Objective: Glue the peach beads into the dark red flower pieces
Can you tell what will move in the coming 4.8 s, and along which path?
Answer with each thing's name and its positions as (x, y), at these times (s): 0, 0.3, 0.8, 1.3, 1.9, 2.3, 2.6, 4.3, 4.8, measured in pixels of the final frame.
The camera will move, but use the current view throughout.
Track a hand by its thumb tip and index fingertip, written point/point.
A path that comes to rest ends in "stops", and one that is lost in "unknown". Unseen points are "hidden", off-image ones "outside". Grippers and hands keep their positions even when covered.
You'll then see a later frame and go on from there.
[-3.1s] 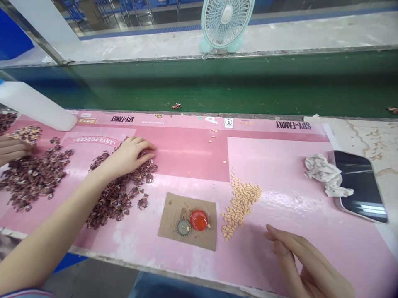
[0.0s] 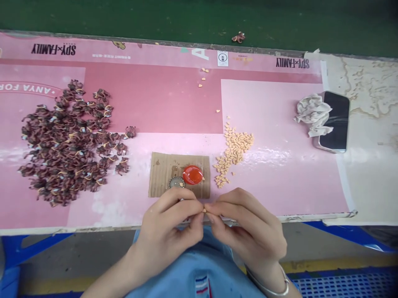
dark red flower piece: (185, 220) (177, 207) (138, 174) (127, 176) hidden hidden hidden outside outside
peach bead: (205, 210) (203, 201) (202, 175) (203, 183) (187, 215) (185, 220) (184, 211) hidden hidden
left hand: (196, 204)/(204, 216) (192, 198)/(201, 206) (158, 193)/(171, 179) (160, 192)/(152, 185) (169, 211)/(168, 192) (173, 209)/(167, 199) (175, 206)/(165, 204) outside (59, 93)/outside
right hand: (211, 207)/(206, 213) (209, 197)/(204, 206) (209, 176)/(202, 179) (210, 185)/(203, 191) (197, 204)/(189, 215) (197, 220)/(182, 220) (203, 219)/(179, 212) unknown

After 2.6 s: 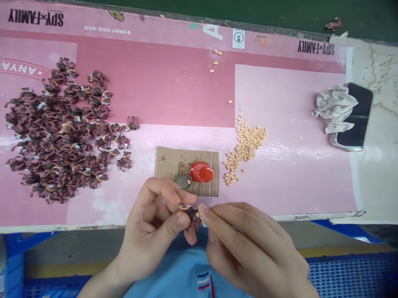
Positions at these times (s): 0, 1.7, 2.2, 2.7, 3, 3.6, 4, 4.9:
white glue bottle with blue nozzle: hidden hidden hidden (260, 142) (280, 197) (290, 198) (291, 199) hidden

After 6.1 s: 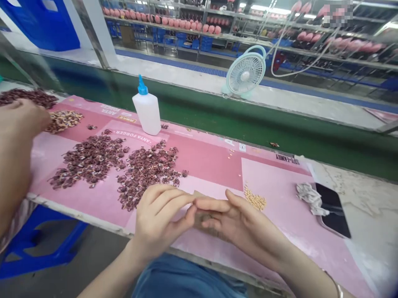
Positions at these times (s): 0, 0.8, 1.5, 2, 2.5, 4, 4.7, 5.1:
left hand: (189, 200)/(192, 203) (206, 224)/(210, 230) (215, 246)/(214, 249) (212, 245)/(217, 248) (212, 242)/(213, 245) (201, 234)/(208, 237) (210, 234)/(215, 246) (207, 239)/(210, 254)
right hand: (226, 190)/(198, 206) (251, 224)/(212, 232) (249, 232)/(217, 250) (247, 233)/(215, 252) (246, 236)/(212, 247) (245, 232)/(227, 243) (254, 248)/(224, 245) (247, 245)/(220, 248)

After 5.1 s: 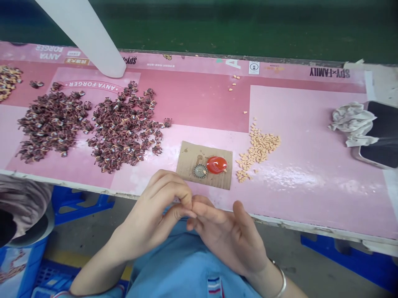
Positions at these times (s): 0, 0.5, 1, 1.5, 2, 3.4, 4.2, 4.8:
left hand: (184, 195)/(184, 211) (192, 200)/(186, 213) (187, 197)/(181, 215) (190, 202)/(183, 209) (196, 208)/(200, 214) (195, 206)/(200, 218) (156, 148)/(152, 136) (159, 139)/(159, 137)
right hand: (236, 196)/(194, 205) (232, 192)/(195, 210) (232, 198)/(191, 213) (235, 197)/(191, 212) (204, 217)/(204, 218) (209, 220)/(207, 219) (257, 178)/(253, 176) (251, 177)/(246, 176)

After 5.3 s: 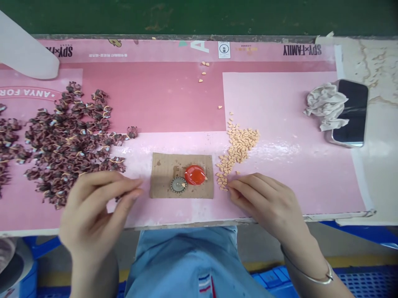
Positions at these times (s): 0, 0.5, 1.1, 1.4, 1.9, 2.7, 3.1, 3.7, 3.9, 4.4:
dark red flower piece: (121, 197) (136, 202) (156, 208) (167, 211) (170, 206) (170, 214) (159, 144) (119, 12) stops
peach bead: hidden (221, 199) (192, 222) (211, 183) (207, 177) (181, 213) hidden hidden hidden hidden
left hand: (133, 185)/(137, 182) (173, 212)/(189, 217) (183, 215)/(189, 227) (166, 218)/(183, 187) (172, 212)/(174, 205) (175, 205)/(182, 198) (154, 126)/(160, 123) (103, 11)/(108, 43) (139, 118)/(133, 114) (125, 135)/(131, 129)
right hand: (231, 185)/(228, 188) (225, 197)/(221, 205) (196, 217)/(192, 227) (215, 184)/(210, 192) (213, 175)/(207, 183) (191, 215)/(181, 215) (247, 191)/(239, 169) (283, 187)/(279, 171) (270, 182)/(261, 178) (245, 172)/(241, 175)

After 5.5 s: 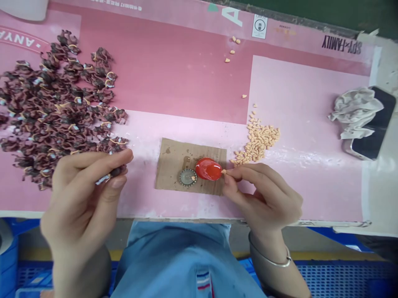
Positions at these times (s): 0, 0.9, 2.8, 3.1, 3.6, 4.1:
dark red flower piece: (114, 173) (183, 213) outside stops
dark red flower piece: hidden hidden hidden (79, 38) (99, 117) (197, 221)
peach bead: (224, 171) (213, 220) hidden hidden hidden hidden
left hand: (123, 176)/(124, 150) (182, 206)/(193, 189) (112, 40)/(98, 46) (105, 33)/(93, 39) (104, 128)/(111, 114) (209, 211)/(213, 219)
right hand: (228, 171)/(228, 179) (223, 201)/(222, 225) (302, 186)/(320, 180) (267, 178)/(259, 178) (249, 166)/(243, 172) (221, 215)/(216, 222)

